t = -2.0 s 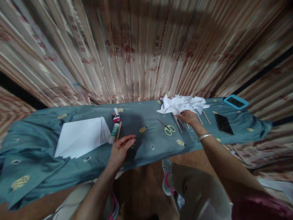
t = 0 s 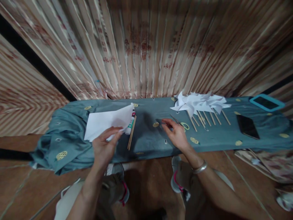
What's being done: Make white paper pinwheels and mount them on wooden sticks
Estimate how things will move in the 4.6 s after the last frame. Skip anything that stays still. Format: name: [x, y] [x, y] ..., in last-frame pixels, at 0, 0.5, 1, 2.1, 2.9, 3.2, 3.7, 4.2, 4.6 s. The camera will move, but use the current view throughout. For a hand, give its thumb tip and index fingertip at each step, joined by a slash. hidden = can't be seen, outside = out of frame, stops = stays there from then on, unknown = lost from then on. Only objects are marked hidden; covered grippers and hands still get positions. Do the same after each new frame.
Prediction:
square white paper sheet: [117, 120] [159, 135] [160, 132] [155, 130] [155, 129] [157, 129] stops
left hand: [123, 132]/[122, 132] [163, 150]/[165, 149] [151, 139]/[152, 139] unknown
right hand: [163, 126]/[161, 120] [171, 148]/[166, 143] [167, 136]/[165, 138] [162, 130]/[160, 127] [160, 131]/[159, 127] [164, 135]/[166, 125] [175, 134]/[172, 128] [173, 132]/[171, 128] [167, 131]/[167, 124]

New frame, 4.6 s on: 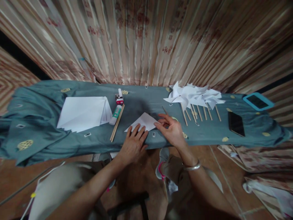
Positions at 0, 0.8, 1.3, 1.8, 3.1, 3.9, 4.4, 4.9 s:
square white paper sheet: [145, 123] [140, 123] [140, 124] [137, 123] [137, 123] [137, 126] [137, 126] [139, 124]
left hand: [145, 144]/[148, 133] [146, 146]/[147, 133] [135, 144]/[136, 132] [129, 147]/[131, 138] [131, 149]/[134, 136] stops
right hand: [155, 123]/[156, 117] [143, 127]/[143, 121] [146, 126]/[144, 122] [138, 133]/[134, 129] [137, 134]/[133, 129] [141, 126]/[140, 117] [141, 124]/[141, 114] [144, 114]/[145, 112]

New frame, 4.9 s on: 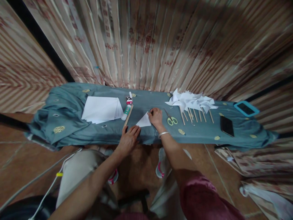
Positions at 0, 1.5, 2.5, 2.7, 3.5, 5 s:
square white paper sheet: [145, 121] [145, 122] [154, 114] [158, 112] [154, 114] [160, 122]
left hand: [137, 139]/[141, 129] [135, 137]/[140, 129] [146, 109]/[145, 108] [149, 109]/[149, 111] [150, 114]/[149, 117] [153, 123]/[149, 126]
right hand: [149, 113]/[149, 112] [147, 113]/[150, 110] [158, 111]/[157, 109] [163, 109]/[163, 107] [159, 109]/[158, 107] [161, 107]/[161, 110]

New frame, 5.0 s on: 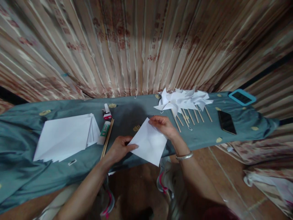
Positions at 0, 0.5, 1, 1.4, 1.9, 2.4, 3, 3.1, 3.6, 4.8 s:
square white paper sheet: [149, 142] [128, 124] [126, 120] [121, 118] [118, 118] [126, 121] [125, 121] [125, 121] [125, 121] [128, 123]
scissors with light green handles: hidden [161, 125] [164, 125] [159, 126] [149, 145] stops
left hand: [139, 146]/[136, 148] [121, 129]/[121, 130] [116, 125]/[115, 129] [110, 123]/[110, 126] [108, 123]/[107, 125] [116, 125]/[115, 126] [115, 126]/[114, 125] [116, 126]/[115, 125] [115, 125]/[114, 126] [118, 128]/[117, 130]
right hand: [147, 123]/[148, 124] [161, 120]/[159, 119] [166, 130]/[167, 126] [159, 131]/[158, 127] [149, 151]/[140, 147] [148, 150]/[141, 148] [147, 151]/[141, 148] [147, 151]/[141, 148] [147, 152]/[141, 149] [146, 154]/[142, 150]

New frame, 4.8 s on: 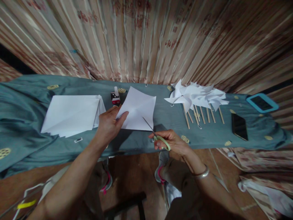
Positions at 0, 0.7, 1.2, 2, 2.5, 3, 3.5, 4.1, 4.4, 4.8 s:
left hand: [127, 112]/[125, 114] [129, 114]/[127, 116] [130, 116]/[128, 117] [130, 116]/[130, 115] [130, 116]/[130, 116] [130, 117]/[130, 115] [130, 117]/[130, 116] [130, 116]/[129, 115] [131, 117]/[130, 117] [133, 118]/[132, 118]

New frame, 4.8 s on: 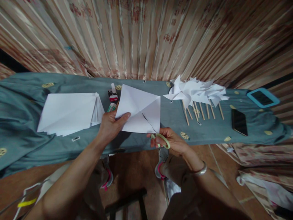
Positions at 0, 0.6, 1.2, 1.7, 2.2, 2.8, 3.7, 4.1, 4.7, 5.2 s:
square white paper sheet: [140, 109] [140, 110] [139, 110] [145, 125] [152, 121] [149, 114] [123, 94] [118, 90] [125, 95] [125, 95]
scissors with light green handles: [156, 133] [155, 132] [155, 132] [180, 113] [174, 111] [173, 111] [148, 124] [139, 135] [140, 133] [140, 133]
left hand: [130, 115]/[130, 115] [130, 115]/[129, 115] [130, 115]/[128, 114] [136, 126]/[133, 129] [139, 119]/[139, 114] [145, 128]/[142, 125] [122, 101]/[118, 97] [115, 97]/[111, 93] [122, 102]/[118, 98] [126, 105]/[122, 100]
right hand: [155, 139]/[147, 138] [153, 141]/[147, 138] [153, 141]/[147, 139] [172, 119]/[172, 111] [163, 118]/[166, 112] [161, 115]/[166, 110] [140, 128]/[140, 127] [131, 141]/[133, 142] [131, 139]/[133, 140] [131, 139]/[133, 140]

